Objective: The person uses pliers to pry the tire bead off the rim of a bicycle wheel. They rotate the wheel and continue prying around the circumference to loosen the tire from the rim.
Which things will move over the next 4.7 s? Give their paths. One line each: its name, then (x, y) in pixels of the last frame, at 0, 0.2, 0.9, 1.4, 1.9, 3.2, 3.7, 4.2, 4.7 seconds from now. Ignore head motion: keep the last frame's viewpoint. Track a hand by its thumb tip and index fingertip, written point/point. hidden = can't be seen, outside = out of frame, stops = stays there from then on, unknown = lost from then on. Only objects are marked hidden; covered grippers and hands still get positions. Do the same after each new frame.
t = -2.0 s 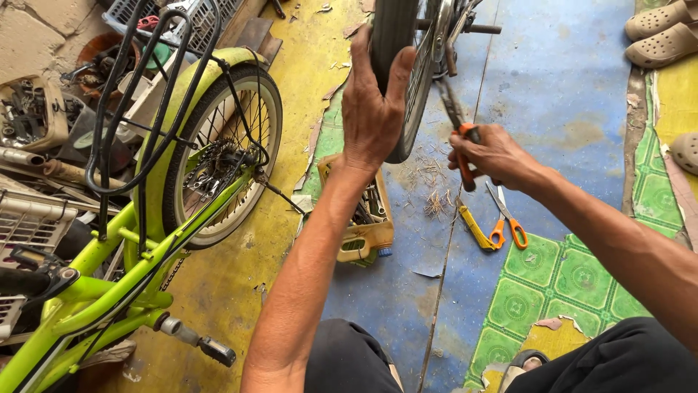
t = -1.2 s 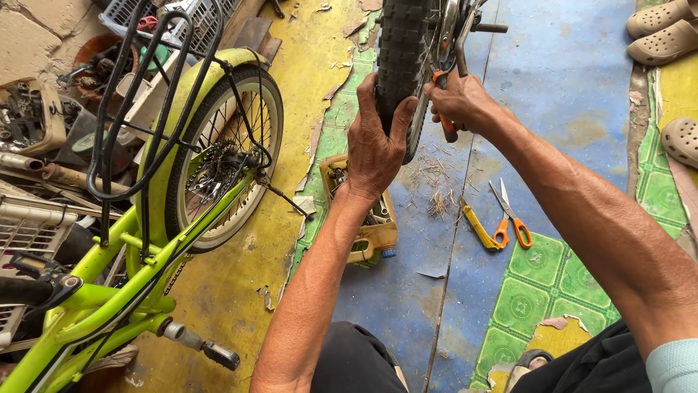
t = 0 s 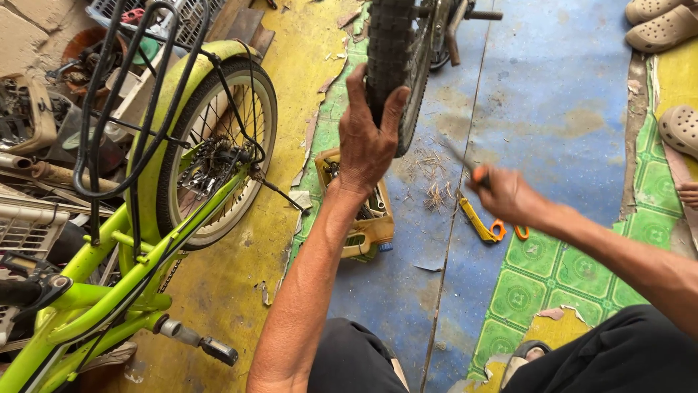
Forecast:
orange-handled long-nose pliers: (473, 170) (478, 201) (460, 110) (441, 83) (442, 94) (454, 100) (448, 90) stops
left hand: (404, 92)/(375, 66) (404, 93)/(375, 66) (420, 88)/(373, 44) (419, 121)/(375, 79) (417, 136)/(381, 104) (421, 143)/(362, 98) (411, 135)/(375, 107) stops
right hand: (474, 186)/(478, 189) (473, 209)/(478, 219) (449, 119)/(456, 136) (432, 89)/(437, 104) (435, 101)/(444, 119) (444, 104)/(448, 118) (436, 97)/(445, 117) (429, 98)/(436, 109) (429, 95)/(433, 106)

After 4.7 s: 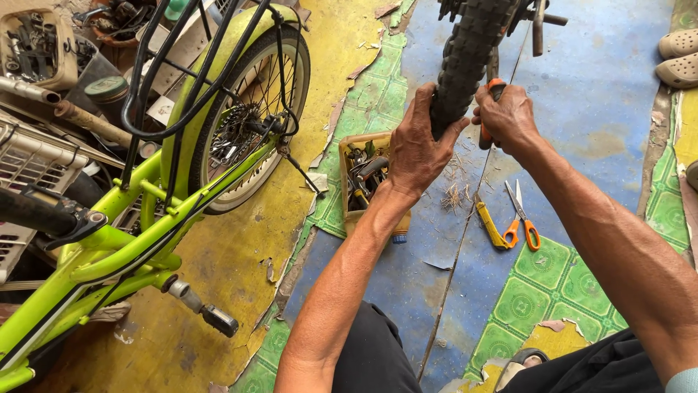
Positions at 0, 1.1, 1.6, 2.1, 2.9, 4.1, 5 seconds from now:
orange-handled long-nose pliers: (493, 87) (495, 110) (499, 137) (493, 147) (473, 266) (508, 110) (480, 96)
left hand: (468, 122)/(440, 86) (459, 135)/(431, 105) (488, 101)/(448, 59) (486, 116)/(437, 63) (487, 92)/(443, 36) (472, 113)/(444, 66) (469, 112)/(445, 62)
right hand: (478, 90)/(479, 103) (478, 115)/(484, 127) (481, 143)/(487, 154) (475, 157)/(478, 166) (466, 264)/(476, 270) (500, 117)/(496, 132) (464, 85)/(464, 101)

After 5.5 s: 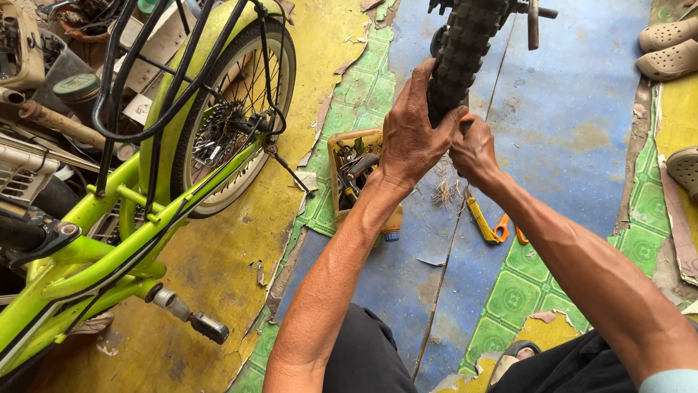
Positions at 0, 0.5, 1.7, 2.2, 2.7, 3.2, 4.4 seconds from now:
orange-handled long-nose pliers: (466, 118) (472, 99) (474, 83) (479, 99) (477, 115) (476, 128) (459, 212)
left hand: (464, 109)/(437, 59) (483, 80)/(444, 19) (486, 70)/(452, 8) (493, 28)/outside (472, 121)/(414, 55) (476, 133)/(425, 64) (498, 69)/(446, 1)
right hand: (450, 116)/(452, 127) (460, 88)/(459, 115) (458, 72)/(456, 99) (464, 104)/(465, 117) (468, 120)/(472, 125) (467, 130)/(471, 139) (447, 213)/(450, 222)

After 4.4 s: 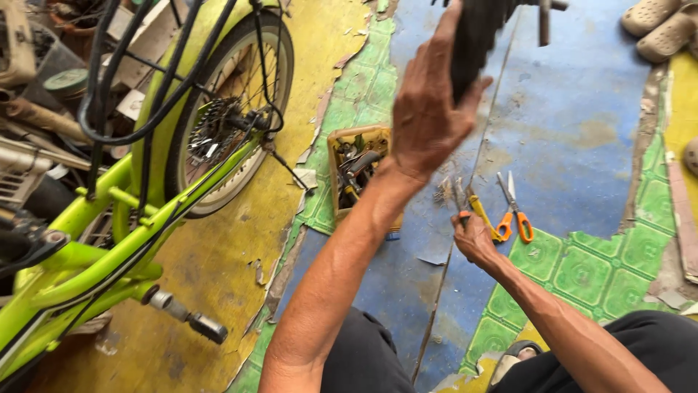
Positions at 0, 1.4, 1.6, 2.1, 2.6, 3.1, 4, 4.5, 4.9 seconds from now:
orange-handled long-nose pliers: (461, 212) (495, 79) (492, 75) (482, 80) (483, 73) (492, 91) (485, 103) (497, 164) (485, 194)
bicycle wheel with knobby black tire: (477, 42) (463, 52) (460, 55) (461, 57) (461, 60) (462, 58) (461, 66) stops
left hand: (508, 68)/outside (455, 121)/(430, 93) (452, 127)/(427, 103) (450, 131)/(427, 110) (449, 132)/(427, 111) (448, 135)/(427, 111) (457, 129)/(428, 108) (455, 133)/(426, 111) (457, 130)/(423, 105)
right hand: (449, 212)/(452, 221) (482, 78)/(478, 93) (479, 78)/(475, 94) (457, 80)/(463, 97) (454, 70)/(459, 88) (474, 95)/(479, 108) (463, 108)/(464, 120) (481, 168)/(482, 178) (479, 191)/(477, 204)

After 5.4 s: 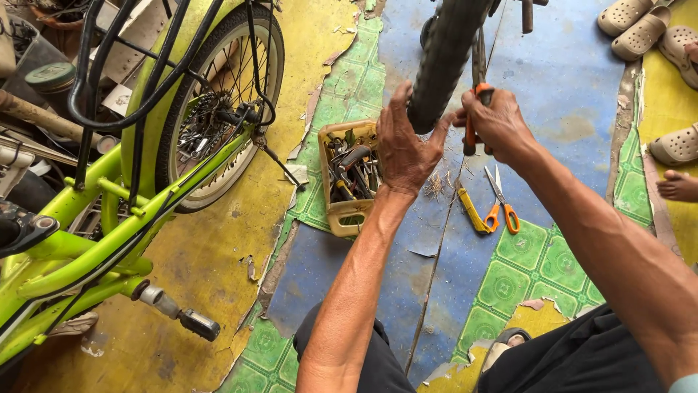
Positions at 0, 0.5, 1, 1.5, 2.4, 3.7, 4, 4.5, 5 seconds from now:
orange-handled long-nose pliers: (479, 92) (474, 68) (464, 73) (463, 74) (464, 69) (483, 37) (481, 66) (513, 153) (538, 180)
bicycle wheel with knobby black tire: (446, 55) (448, 54) (446, 50) (447, 49) (446, 49) (455, 28) (444, 29) (442, 3) (441, 2)
left hand: (453, 114)/(409, 81) (456, 106)/(420, 77) (454, 107)/(420, 79) (459, 88)/(422, 54) (456, 98)/(422, 65) (453, 105)/(421, 77) (426, 132)/(411, 110) (422, 21)/(433, 26) (428, 5)/(433, 21)
right hand: (466, 93)/(463, 113) (459, 68)/(460, 87) (437, 74)/(442, 77) (451, 65)/(443, 80) (438, 70)/(445, 75) (483, 65)/(492, 56) (483, 86)/(482, 101) (510, 165)/(516, 174) (533, 190)/(537, 197)

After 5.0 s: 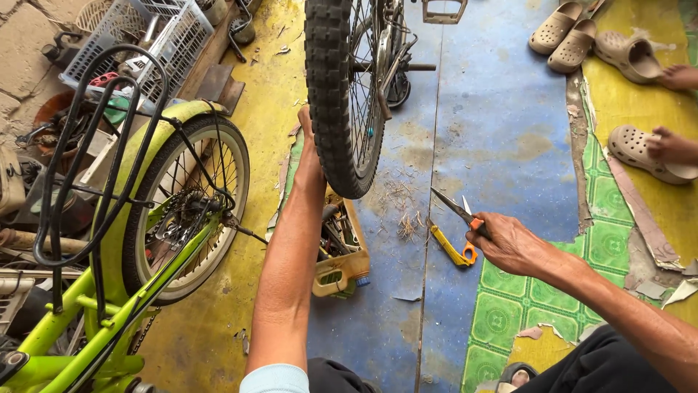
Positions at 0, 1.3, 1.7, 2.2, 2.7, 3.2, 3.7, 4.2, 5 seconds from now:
orange-handled long-nose pliers: (472, 221) (406, 194) (370, 200) (399, 165) (411, 220) (400, 149) (379, 124) (378, 126) (424, 169)
bicycle wheel with knobby black tire: (345, 87) (345, 93) (344, 94) (343, 99) (344, 99) (340, 101) (335, 104) (336, 108) (342, 110)
left hand: (334, 92)/(342, 103) (316, 101)/(327, 102) (319, 97)/(331, 102) (314, 92)/(321, 96) (297, 83)/(304, 86) (338, 135)/(340, 134) (338, 146)/(341, 144) stops
right hand: (467, 232)/(477, 235) (384, 209)/(394, 185) (342, 202)/(358, 161) (363, 179)/(374, 148) (406, 226)/(410, 220) (392, 158)/(400, 169) (371, 127)/(379, 139) (367, 126)/(374, 137) (418, 177)/(421, 188)

